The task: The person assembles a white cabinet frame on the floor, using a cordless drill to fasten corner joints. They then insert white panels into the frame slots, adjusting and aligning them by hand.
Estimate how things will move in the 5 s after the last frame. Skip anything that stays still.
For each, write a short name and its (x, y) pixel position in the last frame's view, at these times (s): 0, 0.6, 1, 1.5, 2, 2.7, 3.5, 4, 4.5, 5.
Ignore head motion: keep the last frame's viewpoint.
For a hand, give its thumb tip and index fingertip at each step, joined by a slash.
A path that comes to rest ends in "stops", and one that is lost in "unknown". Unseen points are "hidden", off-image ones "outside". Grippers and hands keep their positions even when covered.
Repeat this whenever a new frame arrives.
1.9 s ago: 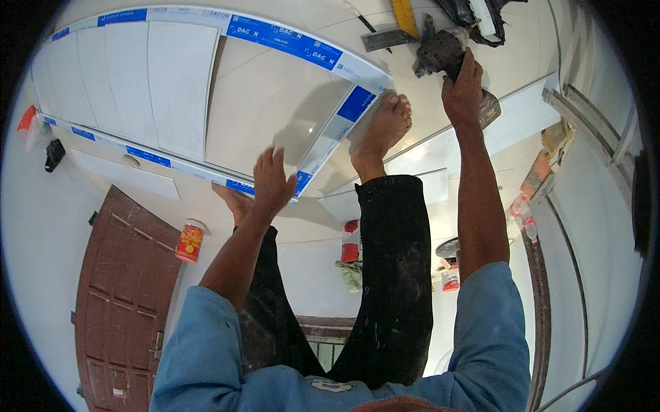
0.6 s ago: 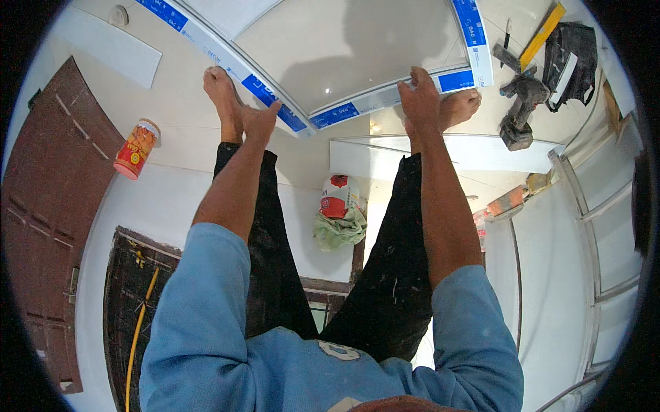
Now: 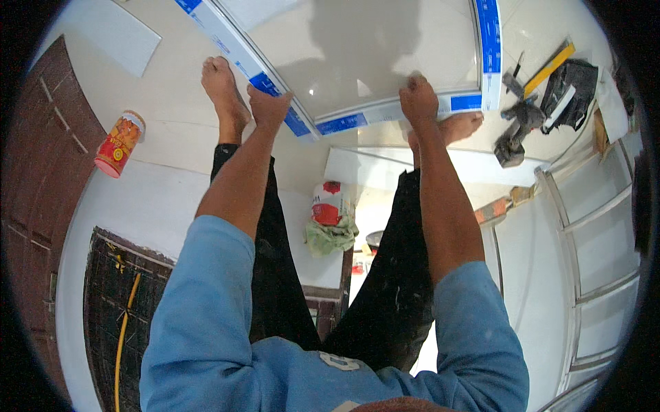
white frame with blue tape: (320, 21) outside hidden hidden hidden hidden hidden hidden hidden hidden
white panel: (258, 10) outside outside outside hidden hidden hidden hidden hidden hidden
left hand: (291, 97)/(254, 87) (252, 71)/(222, 58) (217, 85)/(204, 75) (212, 142)/(196, 116) (217, 108)/(192, 73) (120, 218)/(117, 198) unknown
right hand: (402, 92)/(411, 83) outside (387, 4)/(380, 2) (392, 25)/(400, 31) outside outside unknown

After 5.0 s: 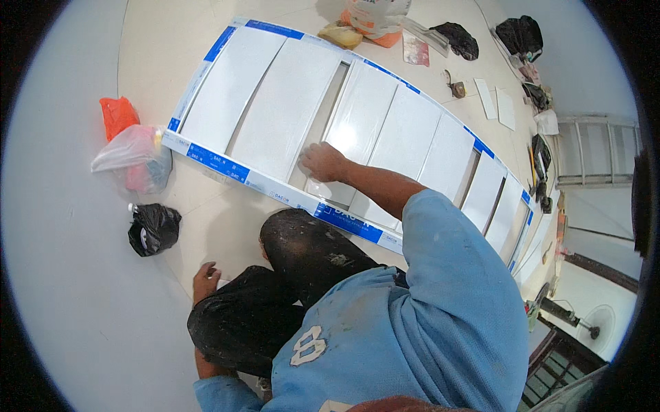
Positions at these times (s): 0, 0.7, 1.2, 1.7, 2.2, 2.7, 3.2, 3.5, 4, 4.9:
white panel: (404, 139) (404, 139) (403, 152) (403, 153) (401, 143) (400, 145) (409, 167) (420, 163) (416, 155) (436, 172)
white panel: (356, 124) (371, 110) (378, 110) (371, 118) (352, 110) (354, 124) (375, 141) (390, 140) (372, 134) (386, 142)
left hand: (218, 272)/(214, 263) (208, 208)/(210, 197) (314, 130)/(315, 132) (354, 144)/(348, 141) (322, 103)/(317, 95) (324, 125)/(321, 116) (333, 142)/(334, 124) (359, 152)/(357, 136) (343, 141)/(340, 133) (356, 148)/(353, 131)
right hand: (312, 176)/(307, 163) (345, 180)/(350, 169) (360, 209)/(395, 207) (349, 209)/(384, 197) (366, 195)/(395, 187) (385, 203)/(406, 204) (387, 204)/(411, 212) (396, 203)/(416, 210) (381, 199)/(400, 205) (433, 208)/(440, 220)

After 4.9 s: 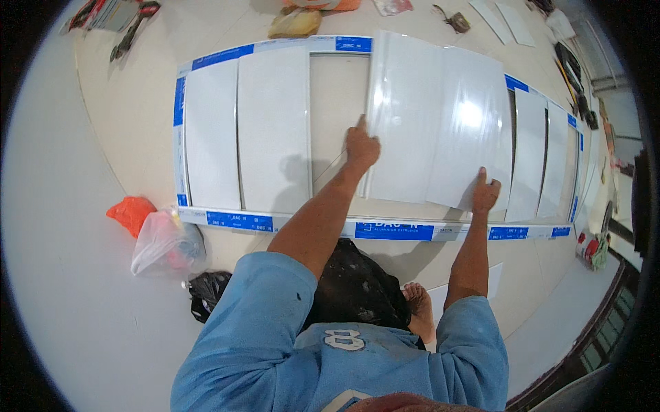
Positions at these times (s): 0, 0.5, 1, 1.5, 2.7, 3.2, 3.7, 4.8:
white panel: (274, 126) (270, 153) (287, 128) (309, 135) (408, 110) stops
white panel: (211, 136) (211, 136) (211, 136) (211, 136) (212, 138) (222, 113) (218, 108) (371, 96)
left hand: (374, 138)/(363, 119) (232, 165)/(231, 159) (256, 176)/(247, 164) (279, 180)/(274, 170) (244, 219)/(245, 210) (213, 162)/(215, 158) (202, 162)/(199, 160) (225, 261)/(222, 260)
right hand: (480, 170)/(492, 180) (300, 158)/(311, 150) (310, 165)/(313, 163) (337, 166)/(340, 160) (239, 158)/(243, 155) (278, 124)/(282, 125) (296, 101)/(304, 121) (438, 120)/(425, 140)

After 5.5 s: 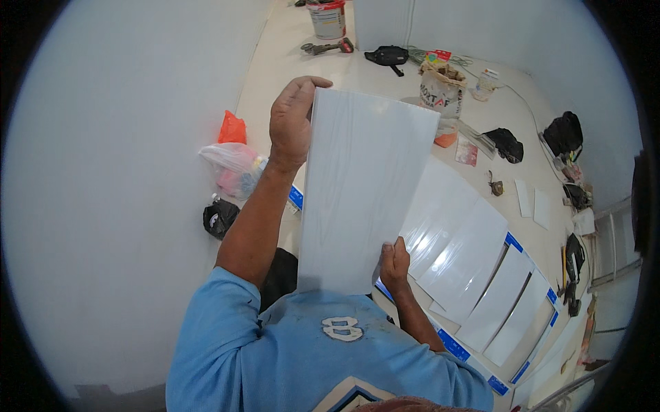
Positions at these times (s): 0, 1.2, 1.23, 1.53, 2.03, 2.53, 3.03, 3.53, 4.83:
white panel: (359, 191) (335, 197) (337, 197) (328, 188) (314, 194) (280, 176) (268, 165) (311, 177) (343, 176)
clear plastic film: hidden (333, 200) (335, 213) (306, 269) (309, 238) (318, 258) hidden hidden hidden
left hand: (308, 84)/(329, 84) (292, 201)/(296, 205) (298, 214)/(301, 219) (263, 279)/(266, 283) (283, 184)/(286, 182) (247, 154)/(251, 154) (230, 132)/(238, 133) (340, 175)/(347, 161) (308, 188)/(309, 170)
right hand: (386, 241)/(390, 250) (371, 248)/(372, 250) (371, 248)/(373, 249) (365, 241)/(370, 242) (339, 245)/(360, 221) (350, 261)/(354, 259) (424, 392)/(426, 394) (349, 183)/(367, 166) (346, 198)/(342, 205)

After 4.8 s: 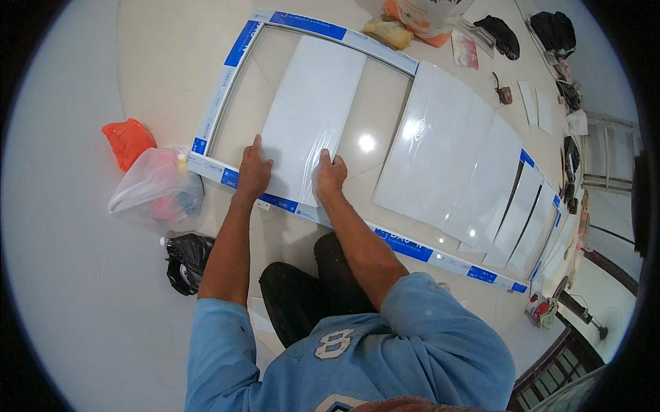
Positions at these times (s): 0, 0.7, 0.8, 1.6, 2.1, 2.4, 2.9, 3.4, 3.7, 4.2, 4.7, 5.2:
white panel: (309, 122) (324, 130) (327, 134) (361, 149) (367, 153) (354, 146) (350, 125) (340, 120) (301, 109) (257, 95) (256, 92) (268, 92)
left hand: (268, 162)/(257, 135) (284, 157)/(280, 137) (289, 157)/(285, 139) (330, 169)/(326, 152) (334, 172)/(331, 156) (314, 173)/(310, 157) (299, 168)/(297, 160) (294, 165)/(292, 156) (260, 148)/(255, 136) (231, 143)/(200, 122) (237, 152)/(202, 122) (230, 151)/(200, 123)
right hand: (324, 150)/(322, 162) (344, 150)/(343, 158) (348, 152)/(348, 160) (388, 171)/(388, 181) (390, 177)/(395, 185) (373, 177)/(380, 187) (362, 175)/(367, 184) (359, 167)/(364, 174) (324, 150)/(330, 156) (293, 115)/(302, 114) (290, 112)/(292, 116) (293, 111)/(290, 112)

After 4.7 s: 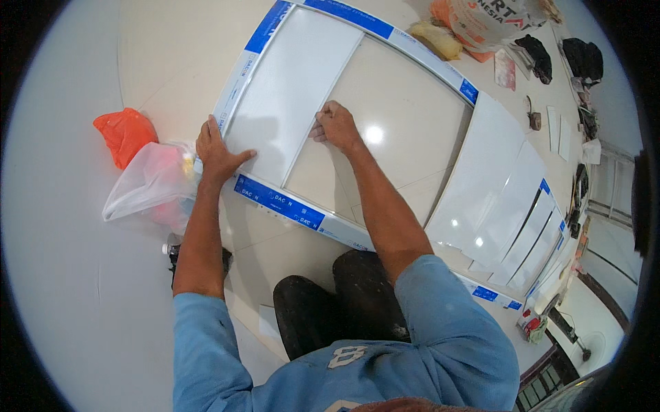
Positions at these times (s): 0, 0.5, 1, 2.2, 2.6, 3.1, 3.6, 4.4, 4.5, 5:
white panel: (476, 173) (476, 173) (477, 178) (522, 306) (521, 352) (516, 366) (469, 291) outside outside (448, 383)
white panel: (289, 93) (302, 93) (284, 114) (284, 114) (284, 114) (284, 114) (284, 114) hidden hidden hidden
left hand: (251, 153)/(211, 115) (242, 151)/(208, 115) (340, 204)/(337, 187) (368, 312)/(363, 284) (364, 336)/(360, 308) (364, 338)/(360, 314) (356, 334)/(351, 310) (361, 360)/(349, 320) (365, 364)/(353, 326) (358, 365)/(350, 339)
right hand: (316, 114)/(318, 117) (319, 112)/(316, 112) (455, 200)/(483, 204) (585, 194)/(593, 172) (608, 221)/(617, 219) (609, 246)/(618, 245) (608, 245)/(620, 237) unknown

